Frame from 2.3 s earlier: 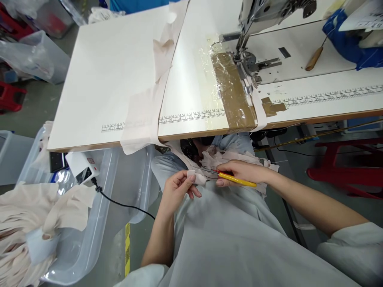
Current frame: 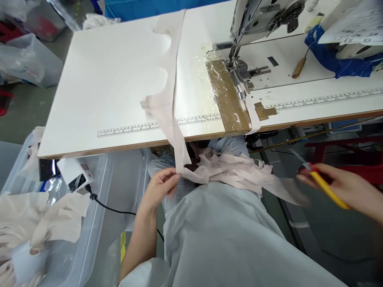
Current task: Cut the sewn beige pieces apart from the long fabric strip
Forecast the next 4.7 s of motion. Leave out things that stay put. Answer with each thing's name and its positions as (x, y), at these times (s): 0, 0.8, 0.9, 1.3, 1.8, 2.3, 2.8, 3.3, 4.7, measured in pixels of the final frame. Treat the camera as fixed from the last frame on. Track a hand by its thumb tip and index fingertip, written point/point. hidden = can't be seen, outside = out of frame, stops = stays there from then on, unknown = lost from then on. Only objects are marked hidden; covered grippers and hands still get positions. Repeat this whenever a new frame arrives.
scissors with yellow and red handles: (316, 177) (215, 181) (215, 181) (214, 180) (219, 181) (248, 168) (230, 179) (225, 181) (279, 163)
long strip of sewn beige fabric pieces: (167, 100) (175, 105) (175, 105) (176, 105) (178, 97) (160, 96) (149, 111) (149, 112) (148, 125)
left hand: (182, 174)/(182, 177) (187, 181)/(190, 184) (187, 181)/(190, 184) (188, 180)/(190, 185) (175, 167)/(167, 158) (162, 176)/(159, 178) (197, 177)/(195, 185) (193, 176)/(193, 182) (154, 75)/(145, 88)
right hand: (294, 179)/(302, 178) (208, 188)/(223, 180) (209, 186)/(223, 180) (209, 185)/(221, 181) (211, 187)/(227, 181) (234, 173)/(246, 174) (217, 187)/(230, 181) (213, 191)/(227, 183) (257, 165)/(257, 168)

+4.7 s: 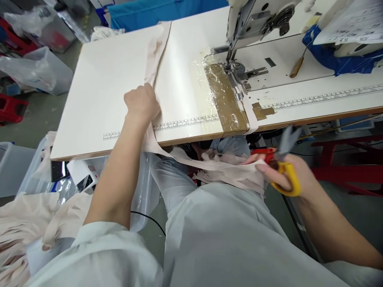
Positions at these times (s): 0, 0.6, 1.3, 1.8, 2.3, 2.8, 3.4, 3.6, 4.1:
scissors with yellow and red handles: (278, 162) (242, 172) (215, 179) (214, 178) (221, 181) (244, 170) (227, 180) (225, 180) (221, 180)
long strip of sewn beige fabric pieces: (150, 128) (167, 103) (172, 104) (172, 104) (173, 98) (157, 102) stops
left hand: (156, 80)/(148, 93) (184, 172)/(186, 176) (188, 180)/(190, 185) (188, 179)/(190, 185) (178, 163)/(173, 156) (169, 179)/(168, 180) (195, 176)/(197, 182) (196, 176)/(198, 182) (193, 176)/(194, 185)

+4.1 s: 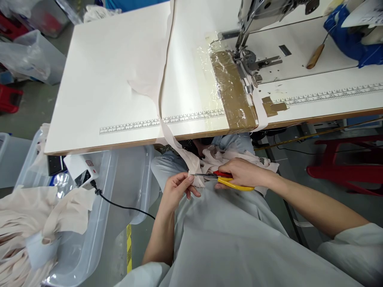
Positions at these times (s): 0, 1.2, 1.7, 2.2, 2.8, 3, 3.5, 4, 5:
scissors with yellow and red handles: (223, 179) (253, 172) (280, 177) (302, 180) (224, 170) (217, 172) (215, 171) (221, 173) (232, 179)
long strip of sewn beige fabric pieces: (157, 96) (159, 72) (163, 122) (177, 91) (178, 93) (177, 95) (177, 94) (178, 82) (202, 101)
left hand: (195, 175)/(195, 183) (185, 102)/(182, 93) (167, 65)/(167, 66) (192, 181)/(192, 178) (190, 171)/(192, 174) (188, 172)/(191, 177) (188, 172)/(190, 179) (180, 160)/(175, 153) (204, 185)/(211, 180)
right hand: (214, 187)/(231, 177) (235, 177)/(240, 178) unknown

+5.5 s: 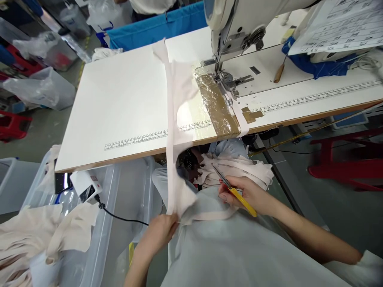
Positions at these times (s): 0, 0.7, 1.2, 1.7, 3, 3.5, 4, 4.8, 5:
scissors with yellow and red handles: (234, 191) (229, 187) (224, 186) (221, 186) (240, 188) (259, 187) (274, 186) (219, 175) (216, 175)
long strip of sewn beige fabric pieces: (175, 132) (167, 118) (166, 116) (166, 116) (166, 123) (173, 133) (178, 117) (180, 113) (179, 113)
left hand: (173, 222)/(172, 233) (198, 181)/(199, 184) (196, 181)/(196, 187) (195, 180)/(196, 188) (162, 92)/(157, 94) (151, 101)/(149, 119) (193, 185)/(191, 188) (190, 174)/(192, 178) (190, 175)/(192, 180)
right hand: (218, 197)/(224, 196) (220, 196)/(236, 192) (214, 194)/(231, 191) (212, 194)/(228, 186) (224, 185)/(224, 187) unknown

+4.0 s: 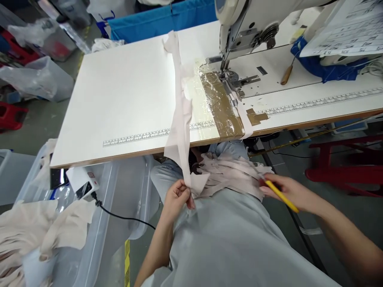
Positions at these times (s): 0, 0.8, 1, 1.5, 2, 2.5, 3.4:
scissors with yellow and red handles: (275, 191) (221, 177) (217, 177) (213, 177) (222, 183) (236, 179) (220, 181)
long strip of sewn beige fabric pieces: (181, 116) (184, 112) (183, 112) (183, 110) (182, 104) (162, 108) (159, 114)
left hand: (193, 186)/(190, 189) (191, 176)/(192, 180) (191, 176)/(192, 181) (191, 177)/(191, 183) (185, 162)/(184, 161) (176, 187)/(179, 183) (191, 180)/(191, 186)
right hand: (259, 189)/(264, 189) (211, 186)/(226, 177) (210, 182)/(223, 176) (207, 186)/(219, 177) (213, 189)/(230, 183) (224, 185)/(240, 182) (211, 191)/(226, 181)

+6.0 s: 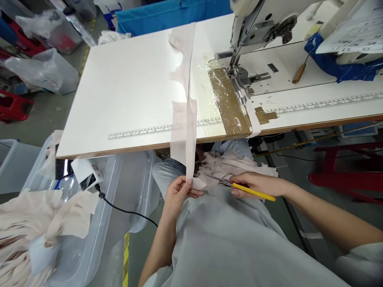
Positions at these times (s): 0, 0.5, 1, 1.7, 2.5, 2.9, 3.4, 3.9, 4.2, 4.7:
scissors with yellow and red handles: (242, 188) (221, 181) (218, 180) (236, 182) (232, 182) (227, 181) (222, 180) (221, 176) (235, 178) (369, 168)
long strip of sewn beige fabric pieces: (187, 105) (188, 106) (189, 105) (185, 103) (151, 105) (150, 105) (148, 106) (147, 105) (146, 108) (160, 127)
left hand: (194, 179)/(193, 183) (193, 178)/(194, 183) (193, 179)/(195, 185) (177, 160)/(179, 164) (197, 175)/(198, 180) (197, 175)/(197, 179) (195, 174)/(195, 180) (204, 175)/(203, 180) (193, 138)/(190, 141) (162, 83)/(165, 94)
right hand: (230, 195)/(244, 191) (212, 190)/(228, 181) (211, 188)/(224, 181) (225, 187)/(243, 184) (221, 188)/(235, 183) (216, 189)/(231, 181) (212, 189)/(230, 183) (209, 184)/(225, 177) (219, 180)/(229, 181) (332, 168)/(330, 176)

